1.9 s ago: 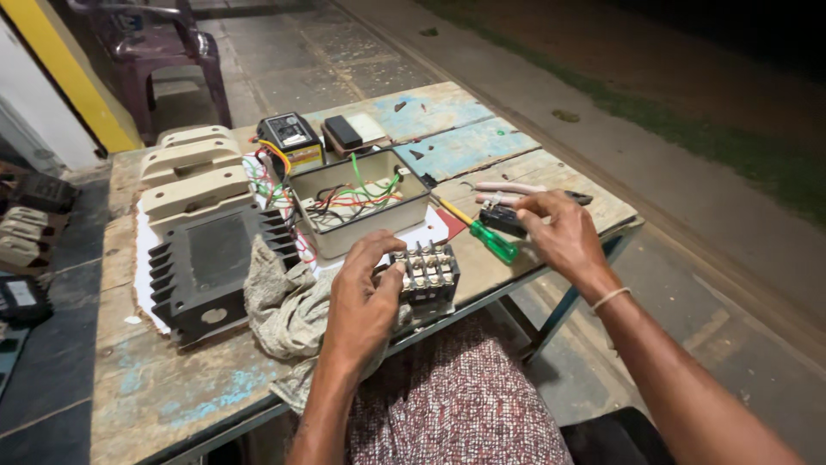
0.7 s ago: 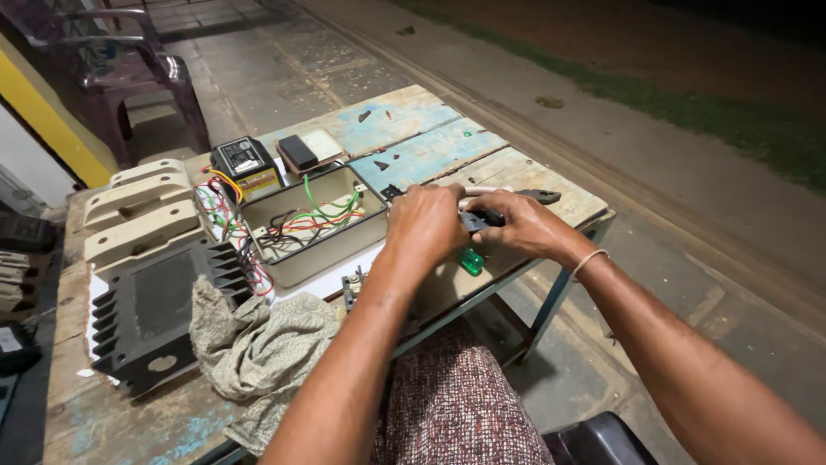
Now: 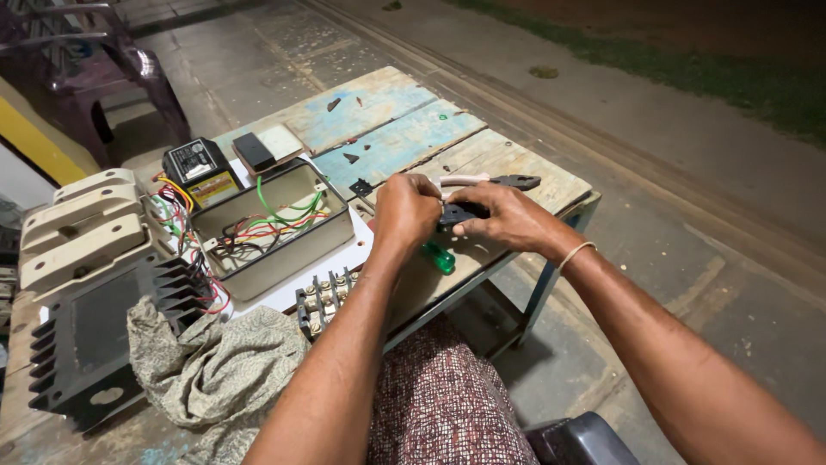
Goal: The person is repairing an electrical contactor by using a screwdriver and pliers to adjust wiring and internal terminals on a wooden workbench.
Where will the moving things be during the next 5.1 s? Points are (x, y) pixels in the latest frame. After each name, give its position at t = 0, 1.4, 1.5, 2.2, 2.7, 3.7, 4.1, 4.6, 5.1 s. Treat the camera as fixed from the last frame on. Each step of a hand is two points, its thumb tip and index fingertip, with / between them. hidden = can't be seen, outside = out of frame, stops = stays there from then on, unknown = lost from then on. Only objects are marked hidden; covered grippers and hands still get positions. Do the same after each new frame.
black plastic contactor cover: (457, 214) (469, 213) (471, 212) (455, 217) (444, 218) (342, 262) (215, 417) outside outside
left hand: (432, 202)/(437, 195) (458, 230)/(458, 197) (456, 229)/(452, 202) (440, 216)/(442, 199) (426, 231)/(430, 200) (364, 271)/(341, 210) (299, 385)/(285, 331) (254, 440)/(279, 377) (290, 463)/(291, 400)
right hand: (455, 235)/(450, 204) (462, 235)/(461, 199) (461, 235)/(462, 202) (473, 222)/(477, 219) (484, 209)/(488, 210) (401, 239)/(386, 227) (331, 346)/(325, 312) (297, 426)/(288, 384) (322, 451)/(309, 396)

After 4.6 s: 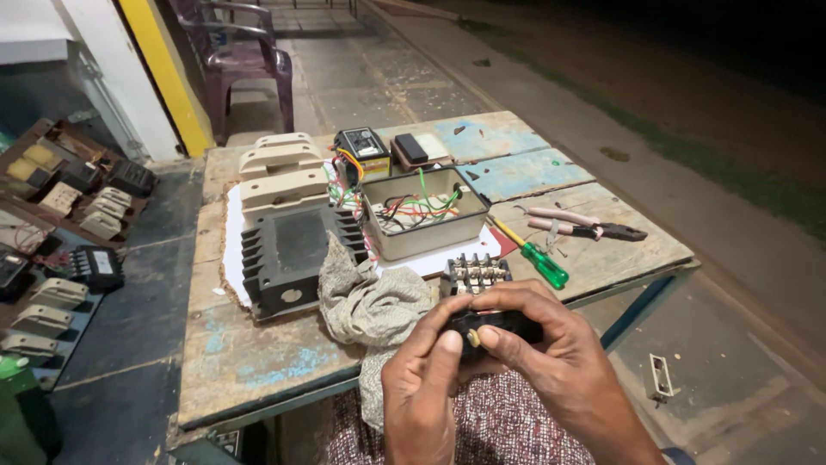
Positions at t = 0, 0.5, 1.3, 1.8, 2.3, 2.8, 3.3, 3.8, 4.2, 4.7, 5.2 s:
black plastic contactor cover: (497, 329) (511, 346) (517, 360) (524, 364) (527, 368) (541, 374) (542, 364) (540, 363) (537, 370) (535, 374) (541, 367)
left hand: (452, 337)/(465, 302) (478, 361)/(483, 317) (483, 377)/(492, 335) (488, 378)/(495, 339) (494, 379)/(500, 342) (501, 387)/(510, 349) stops
right hand: (484, 337)/(477, 307) (501, 361)/(493, 320) (510, 381)/(506, 338) (521, 382)/(514, 343) (517, 383)/(514, 343) (530, 391)/(532, 350) (526, 401)/(522, 370) (527, 401)/(523, 379) (534, 397)/(538, 377) (532, 407)/(531, 382) (525, 403)/(522, 373)

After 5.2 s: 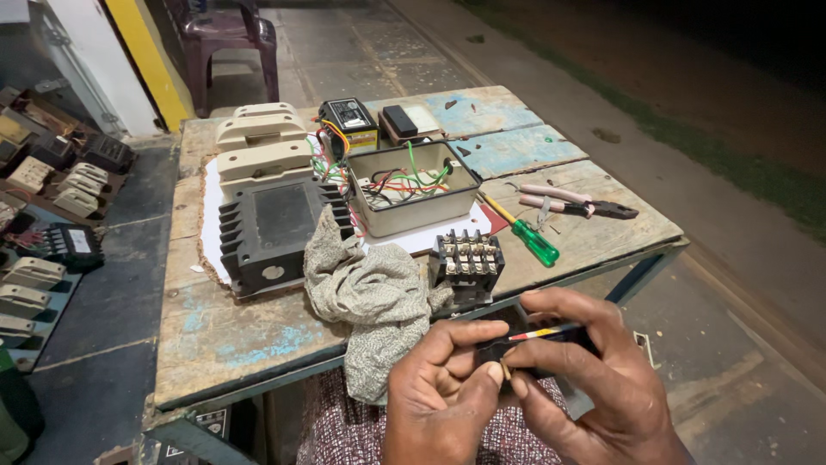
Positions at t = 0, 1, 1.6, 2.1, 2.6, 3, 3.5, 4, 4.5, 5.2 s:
black plastic contactor cover: (533, 346) (518, 348) (514, 346) (511, 345) (510, 341) (515, 340) (515, 338) (518, 342) (518, 345) (510, 353)
left hand: (493, 369)/(501, 330) (492, 364)/(499, 328) (491, 360)/(499, 330) (488, 355)/(495, 326) (487, 357)/(494, 325) (490, 356)/(497, 327) (495, 362)/(493, 321) (495, 360)/(473, 307) (507, 373)/(494, 319) (503, 375)/(497, 324)
right hand: (516, 383)/(514, 353) (515, 374)/(523, 356) (518, 359)/(521, 341) (514, 355)/(517, 339) (512, 353)/(515, 337) (502, 369)/(506, 343) (509, 364)/(512, 340) (513, 363)/(521, 339) (518, 366)/(525, 339) (524, 360)/(525, 340)

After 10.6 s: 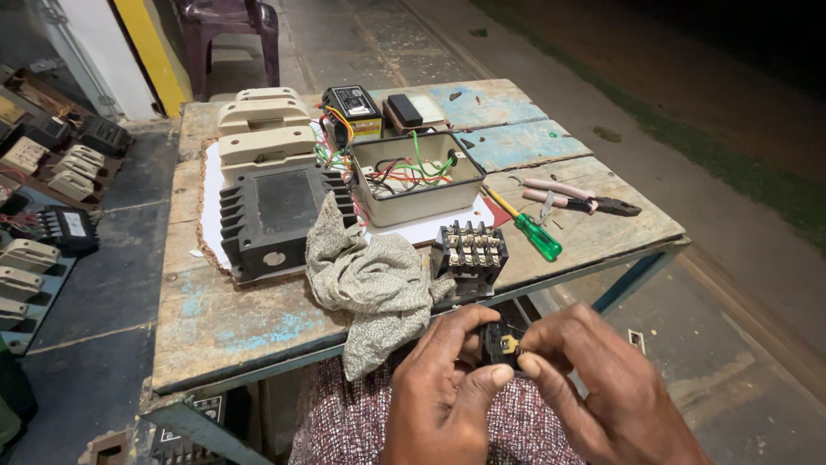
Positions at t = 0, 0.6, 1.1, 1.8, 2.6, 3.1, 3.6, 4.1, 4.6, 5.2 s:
left hand: (502, 365)/(497, 318) (506, 373)/(501, 321) (502, 370)/(503, 324) (489, 354)/(484, 320) stops
right hand: (527, 363)/(532, 344) (526, 357)/(527, 334) (530, 370)/(534, 345) (514, 381)/(528, 359) (520, 368)/(528, 349) (543, 356)/(522, 364) (527, 370)/(524, 351) (527, 373)/(523, 357) (541, 359)/(519, 369) (522, 368)/(527, 352)

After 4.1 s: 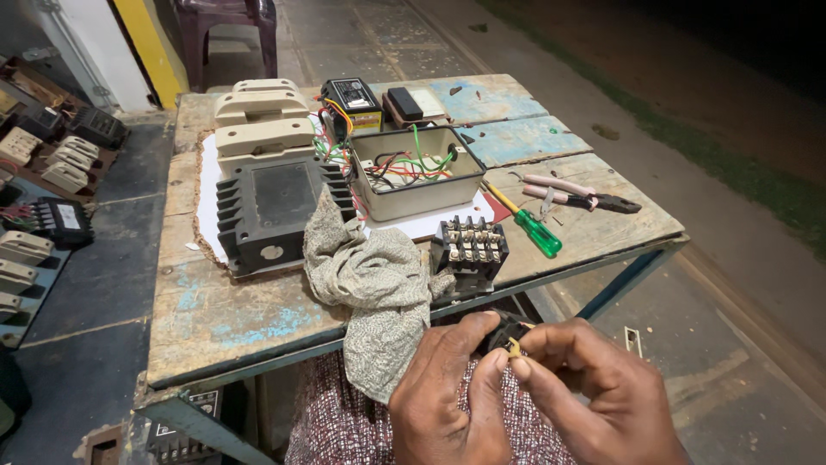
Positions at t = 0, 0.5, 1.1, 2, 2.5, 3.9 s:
right hand: (526, 372)/(523, 356) (541, 357)/(518, 368) (521, 366)/(527, 351) (526, 366)/(513, 346) (524, 367)/(526, 353) (533, 361)/(529, 329)

